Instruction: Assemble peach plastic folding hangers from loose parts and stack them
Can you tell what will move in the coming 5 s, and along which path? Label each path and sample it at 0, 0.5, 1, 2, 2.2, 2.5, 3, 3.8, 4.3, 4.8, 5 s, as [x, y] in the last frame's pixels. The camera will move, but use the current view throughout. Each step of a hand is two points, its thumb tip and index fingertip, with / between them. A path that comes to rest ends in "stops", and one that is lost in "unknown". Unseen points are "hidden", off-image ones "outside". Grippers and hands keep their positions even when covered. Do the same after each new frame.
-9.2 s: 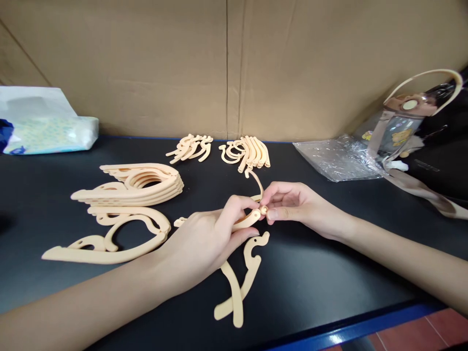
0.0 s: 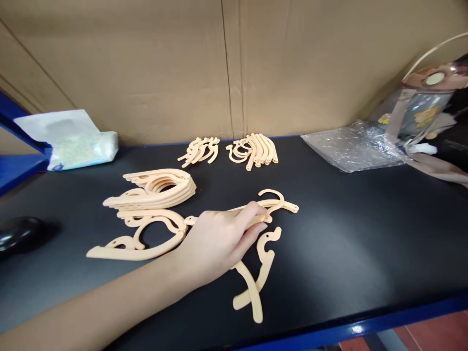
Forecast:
peach plastic hanger hook: [279, 196] [277, 196] [271, 192] [256, 178] [256, 179] [257, 179] [254, 178] [263, 181] [271, 176] [273, 181] [272, 182]
peach curved inner hanger arm: [234, 213] [232, 212] [230, 209] [238, 211] [238, 214] [238, 223] [232, 228] [237, 235] [242, 224] stops
peach curved inner hanger arm: [272, 203] [272, 203] [272, 203] [270, 179] [276, 167] [308, 176] [290, 205] [273, 209] [275, 214] stops
folded peach plastic hanger: [140, 237] [140, 237] [140, 237] [133, 241] [130, 246] [128, 258] [141, 253] [137, 258] [142, 256] stops
left hand: [259, 223]/[262, 222] [259, 223]/[263, 222] [253, 218]/[258, 213] [250, 210]/[246, 205] [255, 214]/[251, 205] [256, 215]/[254, 206] [255, 214]/[254, 203] [265, 212]/[262, 225] [266, 215]/[264, 216] [269, 217]/[269, 220] [270, 220]/[270, 219]

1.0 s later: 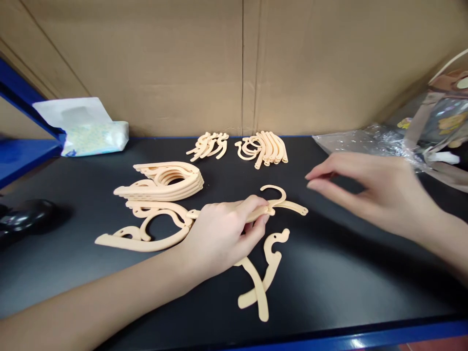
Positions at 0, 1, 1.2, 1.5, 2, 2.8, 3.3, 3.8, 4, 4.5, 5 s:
peach plastic hanger hook: [281, 192] [267, 176] [267, 178] [268, 178] [264, 177] [275, 180] [284, 176] [285, 181] [284, 182] [288, 186] [292, 177]
peach curved inner hanger arm: [238, 207] [246, 209] [246, 212] [246, 221] [239, 226] [246, 233] [252, 222] [251, 223] [251, 224] [248, 229] [243, 222]
peach curved inner hanger arm: [283, 205] [281, 178] [288, 167] [323, 178] [303, 206] [283, 210] [285, 215] [286, 218] [286, 216] [287, 223] [300, 211]
folded peach plastic hanger: [147, 228] [142, 231] [139, 237] [138, 248] [150, 244] [147, 249] [152, 248] stops
left hand: [261, 217]/[266, 212] [259, 209]/[255, 203] [264, 213]/[259, 204] [266, 215]/[263, 205] [265, 214]/[262, 202] [276, 213]/[272, 225] [277, 215]/[274, 216] [279, 218]/[278, 220] [280, 221]/[280, 220] [281, 225]/[276, 236] [271, 220]/[284, 209]
right hand: [307, 188]/[310, 189] [299, 168]/[293, 170] [309, 155]/[304, 153] [320, 143]/[316, 152] [286, 195]/[278, 192] [282, 217]/[269, 217] [282, 220]/[266, 217] [281, 222]/[272, 221] [283, 220]/[277, 220] [286, 224]/[279, 224] [283, 219]/[280, 222]

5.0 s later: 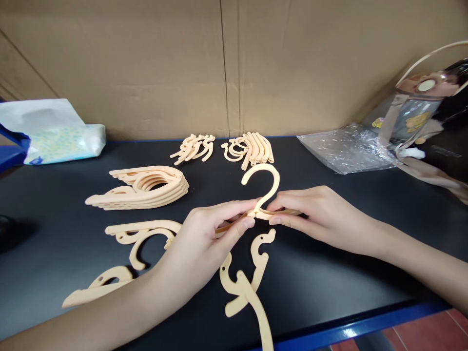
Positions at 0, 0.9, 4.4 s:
peach plastic hanger hook: [276, 177] [256, 175] [270, 178]
peach curved inner hanger arm: [228, 226] [229, 224] [242, 222]
peach curved inner hanger arm: [284, 212] [285, 210] [293, 206]
left hand: [256, 222]/[269, 210] [258, 215]/[270, 208] [169, 261]/[197, 232]
right hand: [269, 220]/[267, 223] [265, 216]/[265, 221] [283, 205]/[276, 194]

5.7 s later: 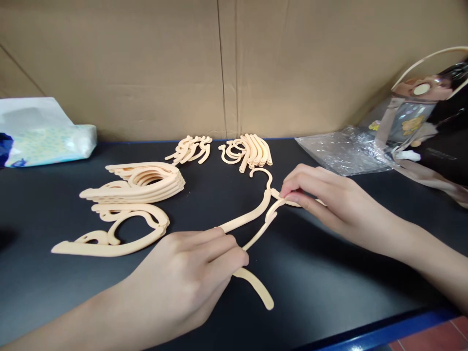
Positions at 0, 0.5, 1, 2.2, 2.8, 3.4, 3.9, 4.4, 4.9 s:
peach plastic hanger hook: [269, 175] [269, 175] [269, 175] [273, 170] [279, 165] [283, 160] [284, 162] [286, 158] [290, 149]
peach curved inner hanger arm: [244, 218] [244, 218] [244, 218] [249, 218] [252, 218] [261, 206] [259, 206] stops
peach curved inner hanger arm: [294, 203] [294, 203] [294, 203] [307, 198] [304, 196] [308, 190] [306, 191] [310, 192] [315, 190]
peach notched outer hanger arm: [265, 226] [252, 239] [239, 260] [217, 223] [215, 228] [220, 211] [219, 214] stops
left hand: [227, 258]/[246, 270] [257, 259]/[257, 231] [260, 269]/[246, 255] [228, 228]/[208, 234] [232, 230]/[210, 235] [246, 217]/[220, 212] [239, 217]/[214, 214] [235, 218]/[211, 217] [236, 219]/[211, 218]
right hand: [290, 194]/[285, 202] [290, 219]/[284, 225] [268, 255]/[261, 267] [274, 205]/[271, 210] [278, 206]/[277, 206] [283, 207]/[286, 197] [280, 209]/[278, 200] stops

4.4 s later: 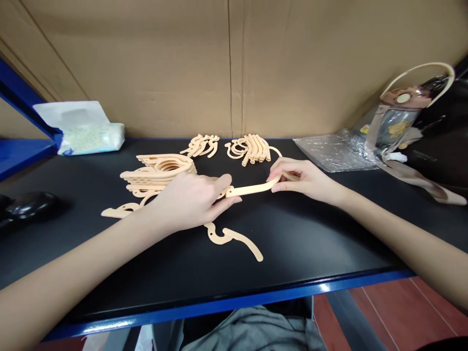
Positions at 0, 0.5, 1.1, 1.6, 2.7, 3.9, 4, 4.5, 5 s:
peach plastic hanger hook: [277, 151] [280, 144] [281, 141] [285, 138] [276, 158] [282, 148] [282, 147] [282, 146] [277, 155]
left hand: [236, 196]/[217, 196] [236, 197]/[217, 197] [235, 195]/[217, 197] [238, 196]/[218, 194] [239, 198]/[208, 205] [235, 199]/[208, 205] [237, 201]/[206, 206] [238, 199]/[211, 205] [242, 197]/[210, 203]

